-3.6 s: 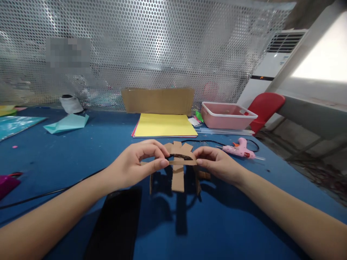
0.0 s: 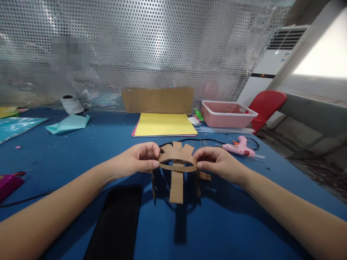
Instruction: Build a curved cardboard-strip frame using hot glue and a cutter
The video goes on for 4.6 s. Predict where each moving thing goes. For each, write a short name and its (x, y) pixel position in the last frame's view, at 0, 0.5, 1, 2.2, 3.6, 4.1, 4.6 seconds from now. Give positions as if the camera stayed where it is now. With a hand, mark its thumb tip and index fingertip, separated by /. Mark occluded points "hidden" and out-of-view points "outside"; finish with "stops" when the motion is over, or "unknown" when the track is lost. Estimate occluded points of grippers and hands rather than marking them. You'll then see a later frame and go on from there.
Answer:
curved cardboard-strip frame: (177, 163) (177, 162) (178, 162) (184, 123) (169, 124) (166, 125) (166, 125)
pink hot glue gun: (241, 149) (241, 149) (241, 149) (241, 149) (239, 147) (247, 135) (255, 123)
left hand: (162, 166)/(156, 158) (162, 164)/(156, 160) (162, 162)/(157, 157) (183, 149)/(181, 144) (158, 146)/(159, 146) (155, 148)/(156, 149) (154, 149)/(157, 148)
right hand: (195, 166)/(194, 162) (195, 165)/(193, 161) (195, 166)/(193, 162) (196, 144)/(188, 143) (243, 131)/(234, 142) unknown

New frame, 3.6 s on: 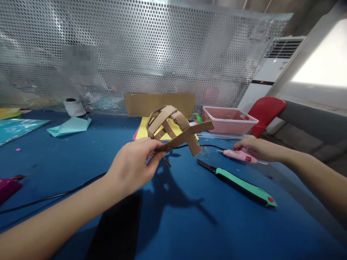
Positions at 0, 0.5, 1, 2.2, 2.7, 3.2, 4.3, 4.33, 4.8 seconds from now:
curved cardboard-strip frame: (172, 130) (170, 131) (169, 131) (171, 134) (171, 134) (177, 136) (185, 138) stops
pink hot glue gun: (242, 155) (250, 143) (258, 131) (249, 146) (256, 136) (237, 184) (218, 198) (218, 197) (213, 197)
left hand: (161, 152)/(162, 152) (158, 154)/(159, 155) (157, 155)/(160, 154) (158, 156)/(162, 156) (159, 157)/(161, 158) (163, 161)/(167, 161) (167, 166)/(171, 165) stops

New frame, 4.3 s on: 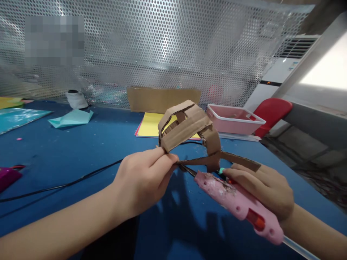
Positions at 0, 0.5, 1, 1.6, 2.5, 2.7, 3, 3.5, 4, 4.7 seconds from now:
curved cardboard-strip frame: (192, 134) (192, 134) (190, 133) (187, 130) (173, 122) (175, 124) (184, 129) (200, 145) (210, 152) (210, 151)
pink hot glue gun: (240, 204) (236, 204) (234, 203) (233, 201) (260, 165) (260, 160) stops
left hand: (172, 164)/(176, 163) (172, 163)/(175, 162) (171, 162)/(175, 160) (171, 161)/(175, 158) (163, 144)/(156, 149) (166, 146)/(164, 148) (174, 154)/(173, 157) (179, 176)/(188, 174) (184, 186)/(198, 187) (185, 187)/(195, 184)
right hand: (236, 181)/(219, 178) (236, 176)/(227, 181) (230, 177)/(228, 183) (231, 177)/(224, 176) (264, 155)/(251, 159) (266, 141)/(251, 145) (225, 152)/(224, 157) (188, 184)/(187, 172) (196, 188)/(198, 192) (196, 185)/(201, 183)

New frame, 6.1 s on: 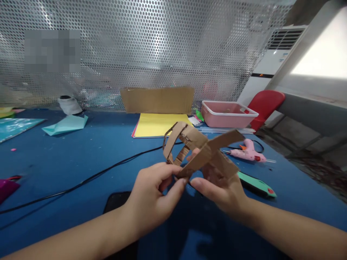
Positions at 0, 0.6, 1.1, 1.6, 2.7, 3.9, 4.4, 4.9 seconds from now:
curved cardboard-strip frame: (195, 149) (169, 143) (172, 146) (171, 144) (188, 136) (179, 150) (183, 152) (184, 153)
left hand: (183, 177)/(185, 179) (170, 148)/(168, 155) (169, 149)/(166, 154) (160, 146)/(154, 155) (197, 161)/(191, 153) (181, 174)/(184, 168) (183, 177)/(187, 167) (183, 175)/(187, 167)
right hand: (192, 179)/(191, 159) (205, 175)/(193, 151) (184, 167)/(186, 169) (185, 163)/(181, 163) (199, 147)/(195, 148) (202, 180)/(193, 181) (202, 179)/(193, 179) (200, 176)/(193, 178)

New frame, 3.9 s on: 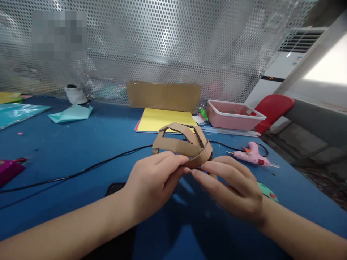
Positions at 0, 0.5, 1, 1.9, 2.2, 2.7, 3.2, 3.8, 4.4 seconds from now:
curved cardboard-strip frame: (183, 144) (187, 147) (188, 148) (181, 145) (185, 148) (187, 150) stops
left hand: (184, 168)/(187, 164) (185, 172)/(190, 162) (186, 170)/(190, 163) (164, 145)/(166, 143) (168, 151)/(168, 148) (169, 149)/(168, 148) (167, 149)/(168, 149) stops
right hand: (205, 176)/(195, 176) (204, 176)/(196, 174) (202, 172)/(196, 173) (222, 143)/(214, 142) (219, 142)/(214, 146) (223, 148)/(211, 148) (215, 153)/(209, 148) (214, 152)/(208, 150) (217, 154)/(213, 147)

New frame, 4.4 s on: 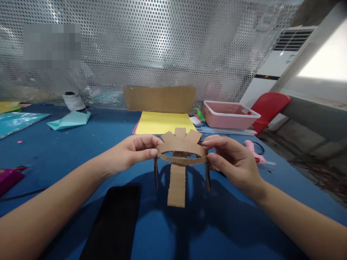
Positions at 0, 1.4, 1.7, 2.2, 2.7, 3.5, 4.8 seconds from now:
curved cardboard-strip frame: (181, 154) (185, 137) (181, 131) (177, 137) (176, 131) (197, 102) (171, 133)
left hand: (161, 153)/(163, 153) (176, 157)/(177, 162) (170, 149)/(168, 147) (167, 153)/(167, 155) (172, 153)/(175, 160) (184, 127)/(188, 139) (181, 162)/(170, 153)
right hand: (208, 154)/(204, 147) (185, 170)/(195, 137) (198, 169)/(196, 168) (197, 173)/(188, 171) (182, 159)/(184, 156) (189, 137)/(197, 142) (185, 154)/(182, 149)

